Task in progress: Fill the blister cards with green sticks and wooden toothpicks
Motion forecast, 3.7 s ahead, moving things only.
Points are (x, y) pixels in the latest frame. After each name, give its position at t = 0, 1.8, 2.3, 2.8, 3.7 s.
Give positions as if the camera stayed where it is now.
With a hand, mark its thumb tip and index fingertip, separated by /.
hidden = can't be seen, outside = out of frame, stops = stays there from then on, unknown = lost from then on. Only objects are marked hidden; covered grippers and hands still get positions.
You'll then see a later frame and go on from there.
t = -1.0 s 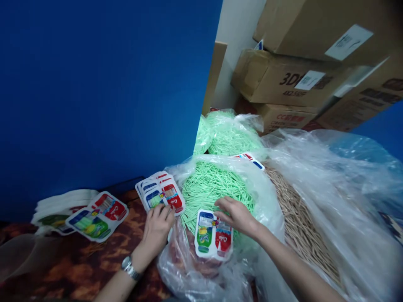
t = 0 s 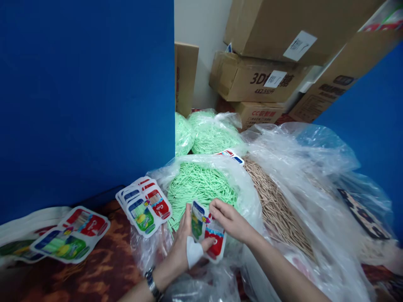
red and green printed pouch: (208, 231) hidden hidden (224, 211) (280, 194)
bunch of brown sticks: hidden hidden hidden (287, 204) (285, 233)
right hand: (210, 207)/(213, 216) (268, 192)/(265, 191) (254, 188)/(255, 183) (279, 194)/(279, 203) (284, 215)/(267, 219)

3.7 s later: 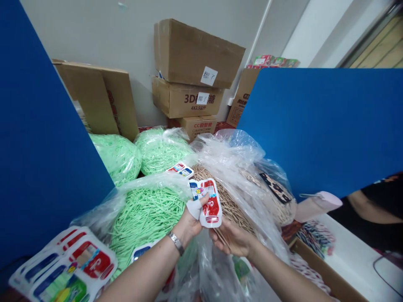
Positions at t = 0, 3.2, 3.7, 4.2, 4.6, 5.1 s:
red and green printed pouch: (206, 202) (167, 251) (179, 235) (178, 231) (188, 225) (195, 228)
bunch of brown sticks: (221, 237) (216, 200) (214, 197) (198, 209) (201, 215) (204, 223)
left hand: (212, 195)/(211, 195) (177, 252)/(173, 255) (182, 238)/(175, 250) (182, 234)/(179, 243) (192, 230)/(187, 235) (192, 226)/(190, 222)
right hand: (217, 220)/(209, 228) (215, 188)/(215, 191) (203, 203)/(197, 203) (192, 216)/(184, 213) (206, 210)/(205, 187) (209, 212)/(207, 191)

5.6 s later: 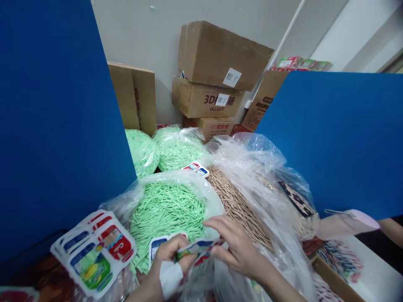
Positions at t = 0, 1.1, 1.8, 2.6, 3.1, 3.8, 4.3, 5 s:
red and green printed pouch: (198, 251) (191, 269) (189, 262) (186, 261) (185, 260) (185, 263) (176, 259) (172, 232)
left hand: (192, 252)/(187, 260) (182, 284)/(175, 286) (182, 275)/(174, 280) (180, 272)/(171, 279) (179, 273)/(169, 279) (179, 275)/(169, 281) (173, 268)/(162, 277) (175, 237)/(170, 248)
right hand: (209, 248)/(203, 228) (194, 219)/(190, 213) (195, 201)/(194, 204) (197, 217)/(192, 216) (193, 204)/(193, 208) (189, 212)/(185, 214) (189, 207)/(188, 210) (193, 201)/(186, 208)

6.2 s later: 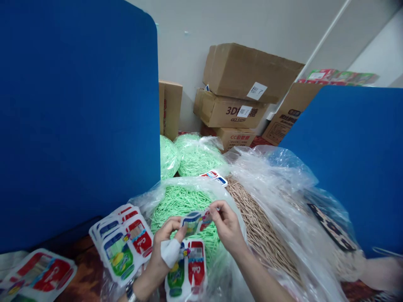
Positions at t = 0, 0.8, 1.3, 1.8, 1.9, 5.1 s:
red and green printed pouch: (196, 223) (134, 246) (134, 245) (137, 242) stops
red and green printed pouch: (186, 268) (187, 269) (189, 256) (196, 262) (197, 259) (274, 234)
left hand: (184, 226)/(184, 234) (129, 245)/(118, 233) (145, 250)/(134, 228) (199, 259)/(195, 257) (201, 262)/(196, 269) (289, 234)/(282, 237)
right hand: (209, 210)/(207, 213) (199, 251)/(201, 240) (205, 230)/(204, 236) (207, 233)/(205, 244) (206, 240)/(207, 248) (265, 261)/(262, 267)

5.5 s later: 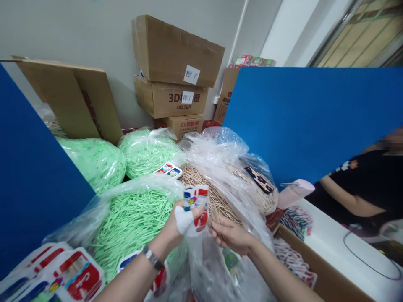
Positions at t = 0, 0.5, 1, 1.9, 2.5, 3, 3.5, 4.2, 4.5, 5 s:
red and green printed pouch: (196, 209) (179, 234) (178, 231) (187, 221) (170, 246) (138, 282) (142, 281) (158, 278) (159, 275) (147, 266)
bunch of brown sticks: (214, 221) (214, 200) (192, 213) (196, 211) hidden hidden hidden hidden hidden hidden
left hand: (206, 208)/(206, 209) (187, 240)/(181, 242) (177, 236)/(174, 246) (189, 224)/(181, 235) (166, 246)/(161, 249) (138, 288)/outside (134, 298)/outside (149, 297)/outside (150, 297)/outside (144, 283)/(132, 297)
right hand: (210, 224)/(211, 229) (209, 197)/(205, 198) (188, 211)/(181, 213) (202, 202)/(199, 188) (176, 232)/(179, 231) (142, 274)/(143, 277) (183, 224)/(178, 218) (181, 218)/(176, 213) (173, 212)/(168, 209) (163, 209)/(164, 211)

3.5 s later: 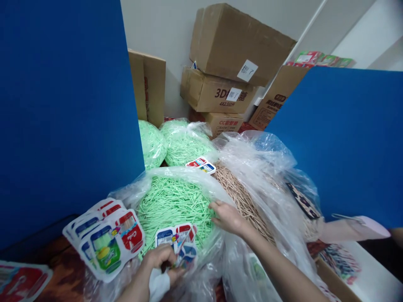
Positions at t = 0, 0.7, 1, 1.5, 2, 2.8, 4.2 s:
red and green printed pouch: (183, 254) (194, 258) (194, 255) (188, 244) (185, 226) (185, 217) (182, 220)
bunch of green sticks: hidden hidden hidden (202, 196) (214, 192) (207, 202) (176, 221)
left hand: (177, 266)/(171, 273) (185, 270)/(178, 274) (185, 270)/(179, 273) (186, 257)/(176, 265) (185, 238)/(174, 246) (181, 232)/(183, 238) (170, 223)/(166, 234)
right hand: (215, 218)/(210, 211) (212, 211)/(207, 205) (208, 204)/(202, 199) (200, 198)/(200, 201) (215, 183)/(212, 184) (208, 194)/(201, 197) (195, 209)/(199, 208)

